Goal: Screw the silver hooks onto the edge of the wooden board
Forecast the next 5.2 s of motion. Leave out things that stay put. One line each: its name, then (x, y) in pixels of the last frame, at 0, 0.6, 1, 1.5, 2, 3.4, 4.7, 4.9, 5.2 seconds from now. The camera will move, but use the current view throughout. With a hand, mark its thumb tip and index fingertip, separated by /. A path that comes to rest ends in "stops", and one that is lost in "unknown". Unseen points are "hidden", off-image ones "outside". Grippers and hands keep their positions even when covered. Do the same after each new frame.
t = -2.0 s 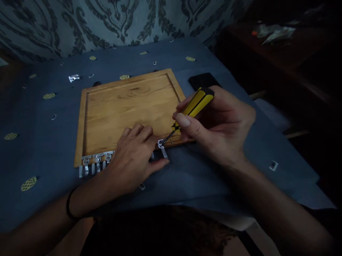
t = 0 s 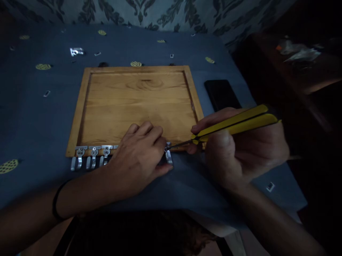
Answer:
yellow and black screwdriver: (227, 128) (225, 139) (226, 136) (260, 125) (241, 125) (263, 122) (252, 126) (257, 121) (245, 127)
left hand: (167, 162)/(162, 148) (168, 161)/(162, 148) (168, 162)/(161, 149) (167, 161)/(162, 147) (166, 159)/(163, 147) (165, 157)/(170, 145) (165, 156)/(170, 145) (164, 156)/(168, 145) (166, 155)/(172, 144)
right hand: (204, 132)/(207, 125) (195, 144)/(197, 136) (188, 145)/(201, 133) (214, 134)/(226, 125) (209, 142)/(215, 128) (239, 137)/(236, 132) (222, 136)/(231, 139) (223, 126)/(231, 133) (216, 149)/(218, 137)

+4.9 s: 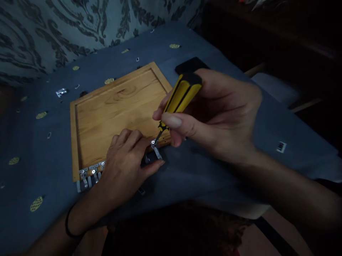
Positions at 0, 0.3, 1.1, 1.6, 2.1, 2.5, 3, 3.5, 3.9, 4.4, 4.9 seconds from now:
yellow and black screwdriver: (178, 102) (169, 111) (169, 117) (176, 108) (172, 113) (169, 118) (184, 101) (173, 111) (166, 115) (172, 118) (176, 111)
right hand: (154, 117)/(169, 118) (146, 139)/(159, 126) (148, 140)/(164, 128) (153, 126)/(175, 122) (152, 135)/(165, 125) (156, 134)/(157, 125) (161, 108)/(177, 116) (153, 122)/(168, 127) (153, 127)/(154, 125) (147, 142)/(178, 131) (156, 123)/(179, 124)

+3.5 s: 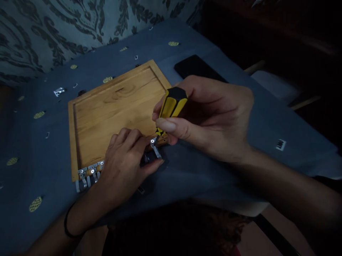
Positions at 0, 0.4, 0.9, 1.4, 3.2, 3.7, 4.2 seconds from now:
yellow and black screwdriver: (170, 110) (164, 113) (169, 117) (173, 109) (160, 126) (163, 125) (166, 125)
left hand: (155, 152)/(156, 140) (155, 152)/(156, 139) (156, 152)/(155, 140) (155, 152)/(155, 141) (161, 157)/(150, 149) stops
right hand: (150, 121)/(166, 125) (150, 126)/(152, 123) (143, 141)/(176, 129) (152, 122)/(176, 123) (151, 133)/(150, 125) unknown

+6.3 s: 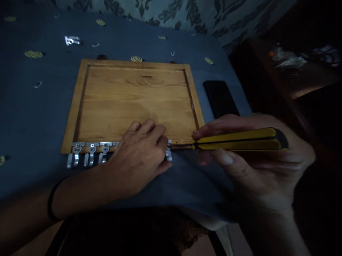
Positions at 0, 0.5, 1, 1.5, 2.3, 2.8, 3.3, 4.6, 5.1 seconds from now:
yellow and black screwdriver: (231, 142) (233, 147) (259, 140) (234, 141) (229, 142) (227, 145) hidden (232, 145) (231, 145)
right hand: (202, 149)/(212, 122) (192, 149)/(209, 136) (216, 142)/(227, 131) (197, 142)/(211, 138) (188, 144)/(198, 146) (195, 146)/(201, 132) unknown

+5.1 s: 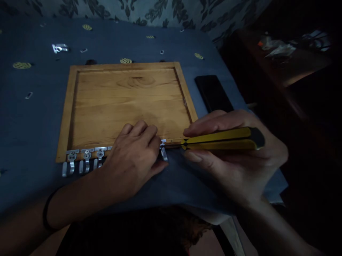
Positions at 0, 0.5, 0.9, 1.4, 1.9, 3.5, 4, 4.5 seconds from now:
yellow and black screwdriver: (217, 141) (262, 138) (225, 139) (223, 150) (238, 145) (218, 147) hidden hidden
right hand: (177, 144)/(196, 139) (226, 144)/(220, 131) (197, 143)/(205, 129) (181, 148)/(190, 148) (203, 146)/(216, 132) (184, 151)/(185, 130) unknown

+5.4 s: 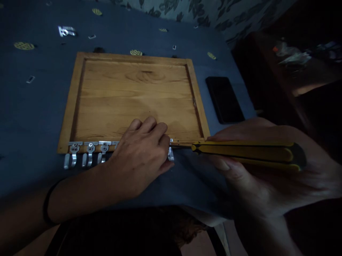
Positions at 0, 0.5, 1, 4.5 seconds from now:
yellow and black screwdriver: (242, 152) (243, 153) (257, 155) (249, 146)
right hand: (195, 148)/(205, 142) (198, 149)/(215, 148) (207, 154)/(230, 138) (211, 144)/(218, 127)

